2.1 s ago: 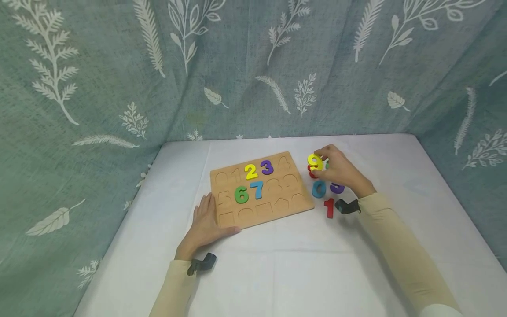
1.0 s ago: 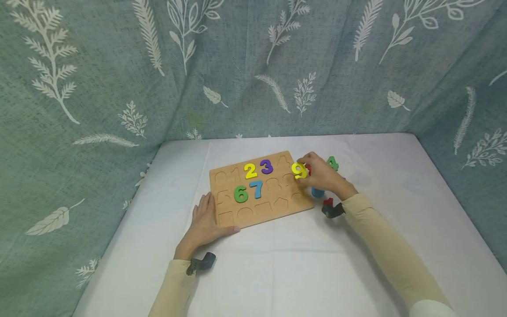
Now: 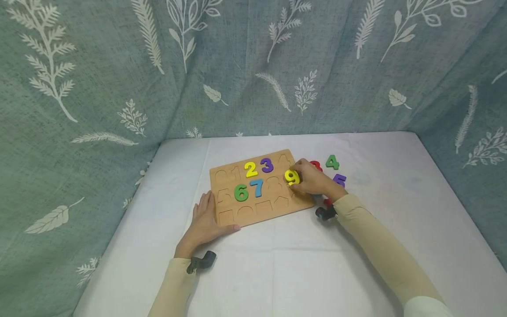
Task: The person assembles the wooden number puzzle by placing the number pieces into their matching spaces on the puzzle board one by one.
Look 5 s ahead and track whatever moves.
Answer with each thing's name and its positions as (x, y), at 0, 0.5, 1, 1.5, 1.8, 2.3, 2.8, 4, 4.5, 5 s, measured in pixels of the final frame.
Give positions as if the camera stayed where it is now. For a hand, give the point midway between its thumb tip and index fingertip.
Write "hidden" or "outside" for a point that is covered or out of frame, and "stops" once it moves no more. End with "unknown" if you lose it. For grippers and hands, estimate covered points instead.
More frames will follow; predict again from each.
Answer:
right hand: (280, 179) (280, 180) (279, 180) (279, 180) (279, 179) (289, 170) (305, 166) (329, 161) (327, 159) (323, 160)

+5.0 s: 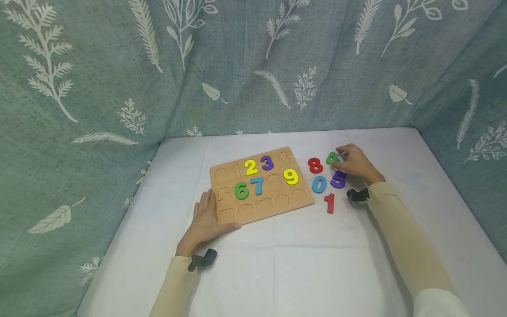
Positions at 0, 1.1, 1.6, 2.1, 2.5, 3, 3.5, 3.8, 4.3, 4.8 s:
green wooden number 4: (333, 158) (333, 159) (333, 160) (330, 158) (327, 156) (318, 154) (307, 152) (303, 152) (295, 153) (288, 154)
right hand: (323, 158) (321, 159) (322, 160) (319, 159) (315, 157) (308, 154) (297, 152) (292, 152) (284, 153) (277, 154)

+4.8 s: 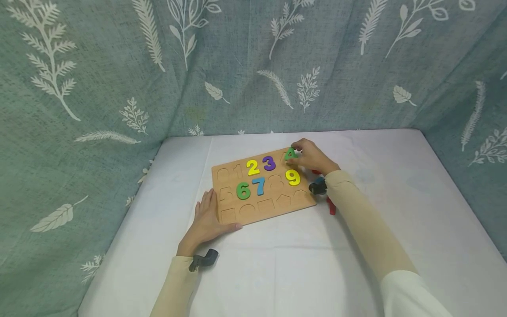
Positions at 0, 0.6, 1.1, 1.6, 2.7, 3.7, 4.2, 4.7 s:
right hand: (279, 155) (275, 157) (274, 157) (274, 158) (291, 149) (320, 156) (332, 163) (336, 174)

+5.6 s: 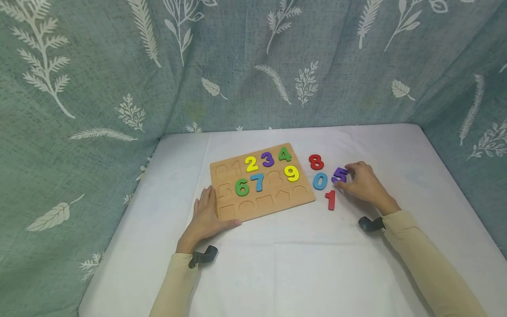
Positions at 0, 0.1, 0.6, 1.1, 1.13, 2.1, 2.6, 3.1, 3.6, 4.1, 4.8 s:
purple wooden number 5: (340, 175) (340, 175) (341, 175) (341, 173) (340, 174) (323, 167) (308, 166) (288, 166) (270, 168) (255, 171) (238, 178)
right hand: (331, 177) (330, 177) (330, 176) (330, 175) (330, 174) (312, 169) (297, 167) (276, 169) (258, 169) (244, 173) (227, 180)

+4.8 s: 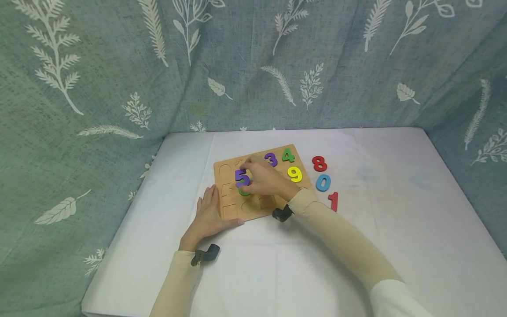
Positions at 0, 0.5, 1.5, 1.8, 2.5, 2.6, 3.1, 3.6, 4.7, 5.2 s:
purple wooden number 5: (242, 178) (235, 183) (228, 192) stops
right hand: (231, 179) (224, 185) (217, 192) (217, 193) (218, 192) (217, 192) (217, 189) (230, 175) (306, 154) (316, 154)

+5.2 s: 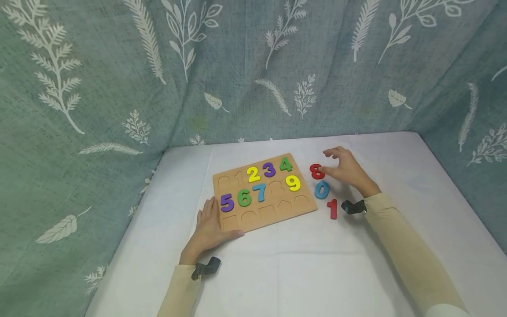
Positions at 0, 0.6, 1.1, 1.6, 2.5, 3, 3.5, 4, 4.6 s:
red wooden number 8: (317, 172) (317, 172) (318, 172) (317, 171) (317, 170) (313, 169) (305, 170) (294, 173) (284, 177)
right hand: (312, 161) (310, 169) (310, 171) (306, 172) (305, 170) (301, 170) (294, 170) (282, 174) (272, 178)

